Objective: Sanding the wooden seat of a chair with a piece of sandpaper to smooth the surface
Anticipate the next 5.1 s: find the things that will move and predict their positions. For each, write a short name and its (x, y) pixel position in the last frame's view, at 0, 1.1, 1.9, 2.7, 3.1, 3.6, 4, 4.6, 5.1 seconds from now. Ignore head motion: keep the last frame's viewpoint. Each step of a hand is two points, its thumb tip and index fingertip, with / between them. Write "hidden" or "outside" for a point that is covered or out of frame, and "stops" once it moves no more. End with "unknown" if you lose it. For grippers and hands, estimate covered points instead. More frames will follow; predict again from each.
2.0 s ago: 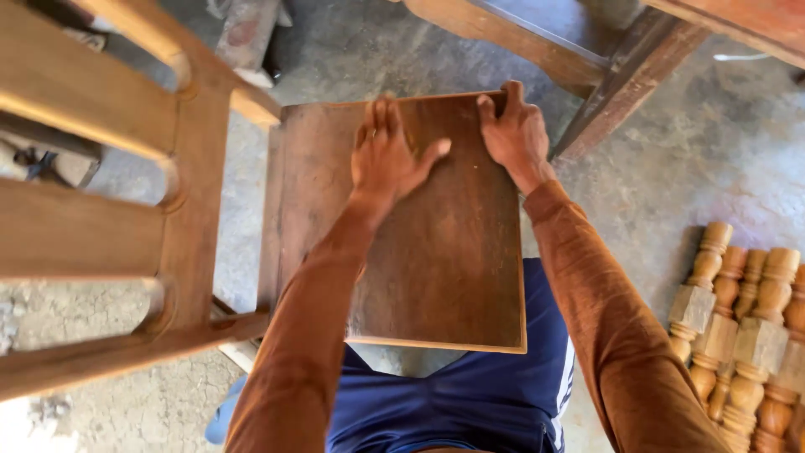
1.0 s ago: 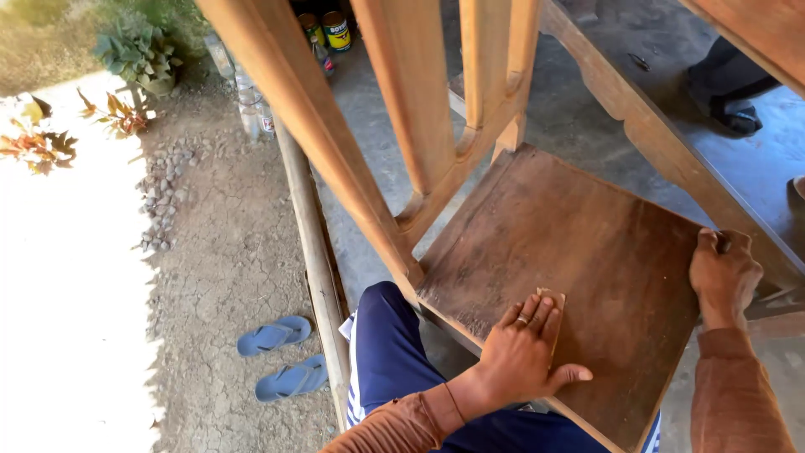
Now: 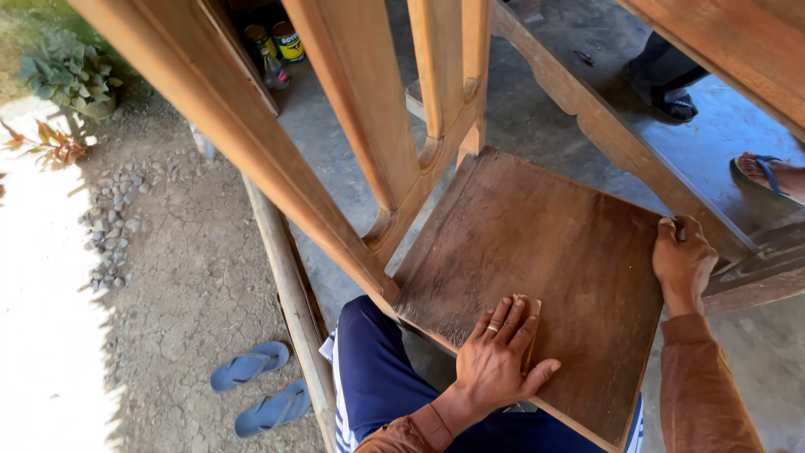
left hand: (555, 362)/(530, 307) (549, 357)/(529, 309) (547, 356)/(531, 310) (544, 359)/(534, 312) (544, 361)/(536, 319) (544, 360)/(535, 322) (546, 360)/(536, 314) (555, 367)/(538, 310) (554, 368)/(535, 321)

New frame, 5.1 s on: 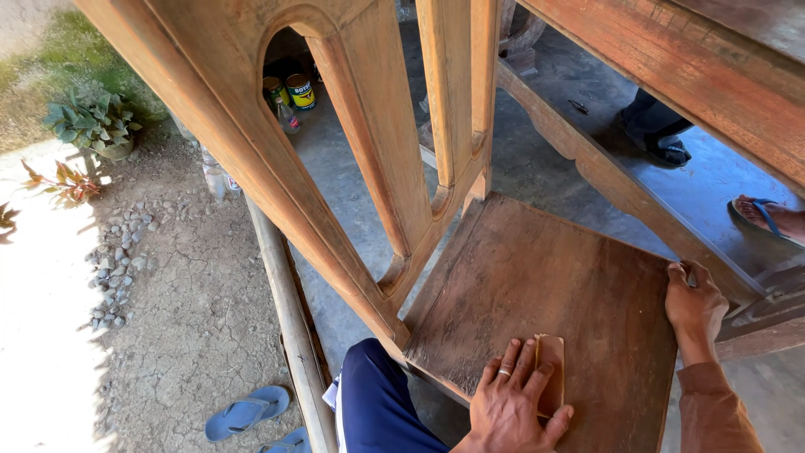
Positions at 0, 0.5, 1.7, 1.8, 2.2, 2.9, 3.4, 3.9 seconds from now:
folded piece of brown sandpaper: (550, 371) (554, 371) (584, 285) (583, 284) hidden hidden hidden hidden
left hand: (566, 412)/(545, 362) (559, 408)/(535, 369) (263, 205)/(249, 166) (259, 181)/(266, 134) (323, 180)/(303, 164) (317, 199)/(293, 181) (314, 202)/(298, 183) (298, 204)/(280, 189)
right hand: (678, 267)/(682, 263) (599, 311)/(616, 289) (567, 292)/(581, 265) (554, 292)/(582, 264) (522, 321)/(566, 280) (534, 270)/(578, 237) (532, 262)/(573, 233) (521, 281)/(564, 253)

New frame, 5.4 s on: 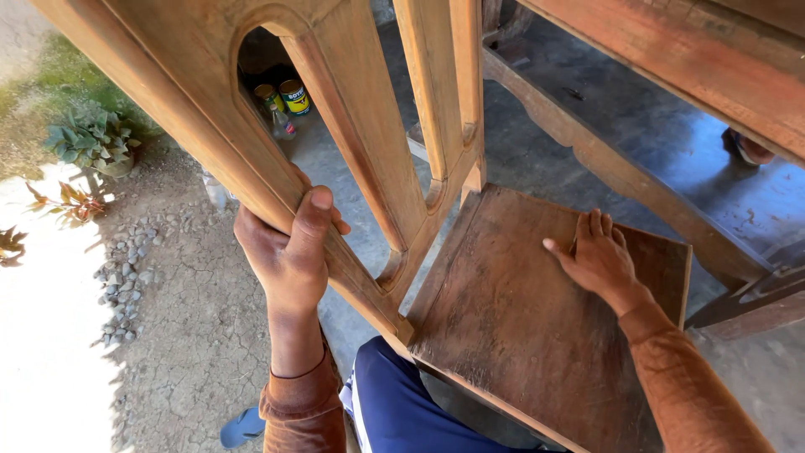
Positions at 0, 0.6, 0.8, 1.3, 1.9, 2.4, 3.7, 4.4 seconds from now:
folded piece of brown sandpaper: (587, 242) (579, 247) (584, 241) (584, 242) (582, 255) (576, 263) hidden hidden
left hand: (327, 186)/(309, 188) (326, 186)/(309, 190) (331, 188)/(309, 189) (329, 188)/(313, 179) (320, 192)/(302, 179) (319, 194)/(303, 186) (313, 193)/(301, 189) (240, 211)/(245, 194)
right hand: (550, 235)/(585, 214) (542, 251)/(577, 223) (547, 239)/(580, 216) (546, 249)/(581, 220) (540, 267)/(580, 229) (533, 271)/(576, 235) (532, 254)/(573, 226) (506, 260)/(547, 226)

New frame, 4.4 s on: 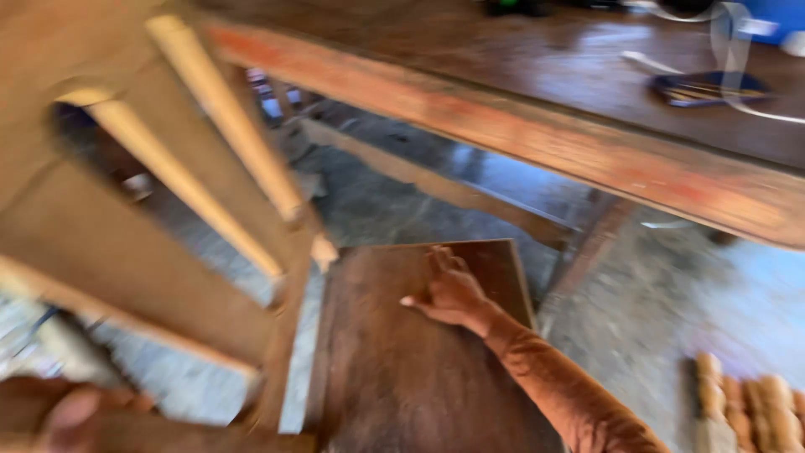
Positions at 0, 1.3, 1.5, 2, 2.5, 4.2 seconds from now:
left hand: (70, 394)/(69, 374) (136, 360)/(118, 347) (133, 362)/(119, 347) (137, 365)/(126, 355) (143, 364)/(132, 357) (87, 415)/(97, 385)
right hand: (409, 296)/(432, 251) (419, 279)/(451, 243) (418, 294)/(448, 255) (424, 345)/(447, 285) (412, 302)/(439, 251) (407, 277)/(432, 232)

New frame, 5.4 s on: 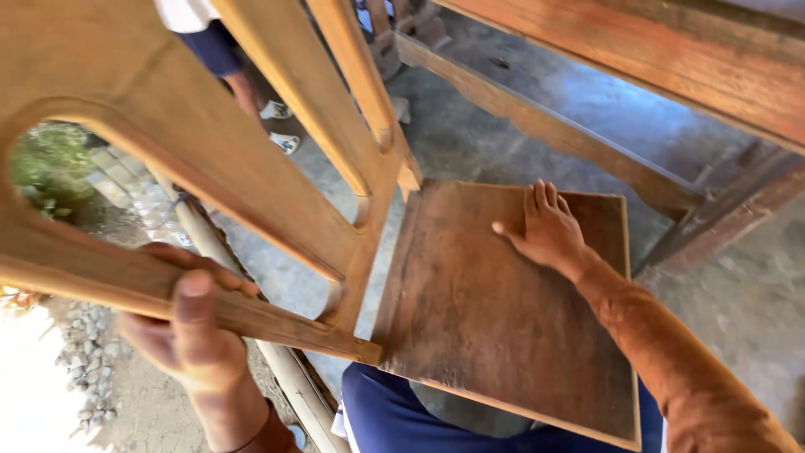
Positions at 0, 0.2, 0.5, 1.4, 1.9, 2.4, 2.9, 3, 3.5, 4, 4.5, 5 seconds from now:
folded piece of brown sandpaper: hidden (522, 299) (543, 210) (550, 300) (545, 324) (551, 280) (557, 239) (559, 271) hidden hidden hidden hidden
left hand: (189, 271)/(183, 261) (187, 275)/(184, 267) (189, 270)/(184, 261) (212, 273)/(208, 263) (204, 283)/(197, 267) (206, 287)/(190, 262) (196, 279)/(181, 253) (194, 284)/(178, 256) (172, 287)/(164, 270) (132, 292)/(114, 268) (181, 288)/(184, 284) (197, 286)/(182, 257)
right hand: (497, 229)/(532, 190) (485, 317)/(512, 261) (506, 228)/(539, 189) (518, 311)/(538, 259) (511, 340)/(533, 284) (515, 321)/(540, 265) (524, 254)/(546, 212) (526, 285)/(549, 239) (510, 311)/(540, 261) (494, 319)/(515, 262) (513, 249)/(533, 202) (515, 259)/(537, 213)

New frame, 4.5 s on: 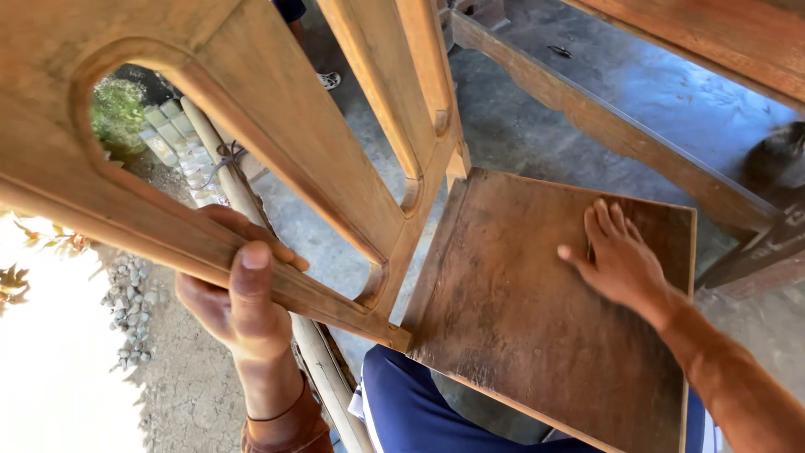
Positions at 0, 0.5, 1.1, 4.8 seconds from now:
left hand: (254, 245)/(253, 242) (268, 246)/(252, 214) (258, 243)/(245, 215) unknown
right hand: (564, 256)/(592, 210) (565, 267)/(596, 222) (559, 280)/(597, 226) (514, 267)/(552, 210)

